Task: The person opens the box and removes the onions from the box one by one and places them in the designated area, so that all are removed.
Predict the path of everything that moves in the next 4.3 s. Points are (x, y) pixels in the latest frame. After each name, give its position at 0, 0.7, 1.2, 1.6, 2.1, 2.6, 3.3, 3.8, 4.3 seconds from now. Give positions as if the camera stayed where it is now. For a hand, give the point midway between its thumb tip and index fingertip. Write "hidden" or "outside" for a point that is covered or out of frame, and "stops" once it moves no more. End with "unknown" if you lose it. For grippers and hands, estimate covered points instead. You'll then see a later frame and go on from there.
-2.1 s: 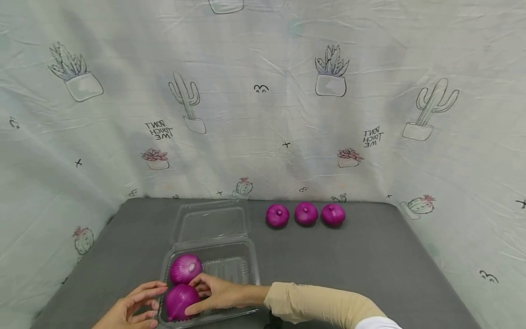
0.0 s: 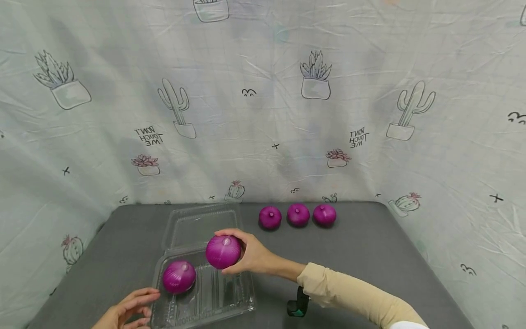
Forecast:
purple onion: (223, 251) (234, 256) (233, 270) (235, 273) (234, 278) (231, 277) (259, 285) (279, 289) (279, 269)
right hand: (213, 257) (227, 262) (223, 273) (230, 276) (224, 281) (220, 282) (249, 294) (268, 299) (269, 277)

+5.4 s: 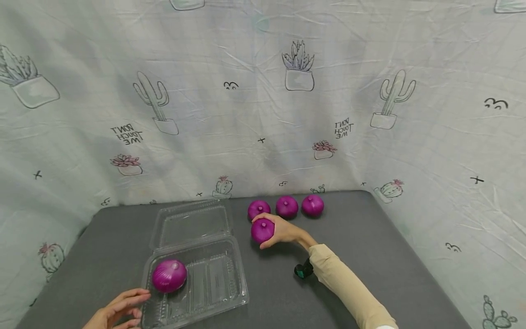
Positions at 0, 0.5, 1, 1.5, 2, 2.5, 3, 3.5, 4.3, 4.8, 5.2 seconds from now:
purple onion: (262, 230) (264, 234) (264, 237) (264, 239) (265, 239) (265, 241) (265, 245) (261, 242) stops
right hand: (254, 236) (255, 239) (257, 244) (257, 244) (258, 244) (258, 245) (260, 246) (275, 242) (284, 238) (260, 261) (232, 280)

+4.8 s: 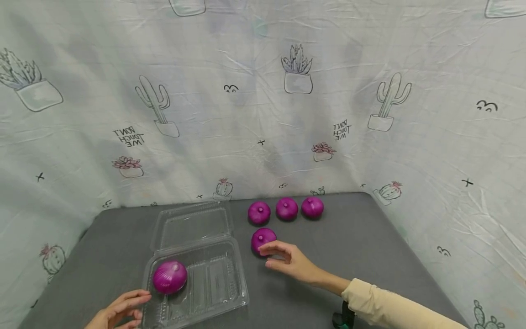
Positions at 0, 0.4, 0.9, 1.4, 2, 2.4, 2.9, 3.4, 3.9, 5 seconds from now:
purple onion: (170, 277) (170, 277) (170, 277) (170, 277) (168, 276) (169, 276) (169, 277) (171, 290) (198, 286) (199, 288)
right hand: (261, 258) (233, 276) (197, 271) (178, 262) (174, 272) (177, 274) (173, 269) (162, 265) (180, 292) (193, 294)

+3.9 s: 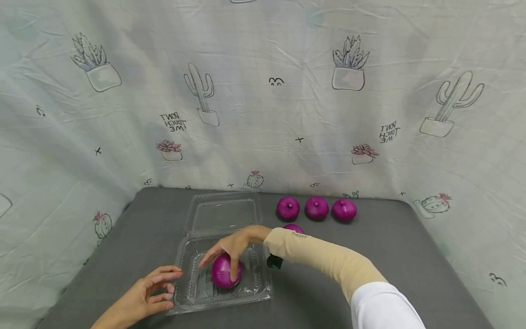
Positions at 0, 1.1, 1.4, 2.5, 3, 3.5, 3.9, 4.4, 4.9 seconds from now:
purple onion: (226, 271) (227, 274) (230, 251) (273, 239) (274, 243) (263, 252) (259, 259) (268, 261) (270, 266)
right hand: (211, 275) (223, 279) (225, 257) (268, 241) (268, 247) (260, 251) (256, 259) (258, 259) (257, 272)

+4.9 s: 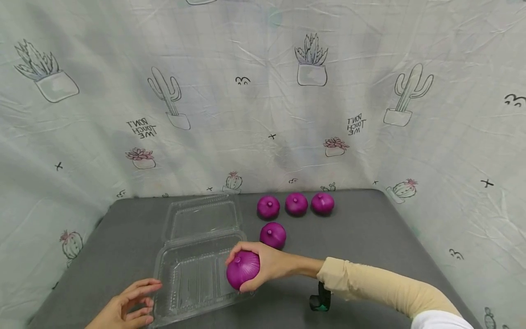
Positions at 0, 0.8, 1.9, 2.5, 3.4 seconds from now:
purple onion: (243, 271) (293, 246) (319, 242) (305, 235) (305, 236)
right hand: (231, 278) (281, 250) (310, 248) (296, 239) (297, 240)

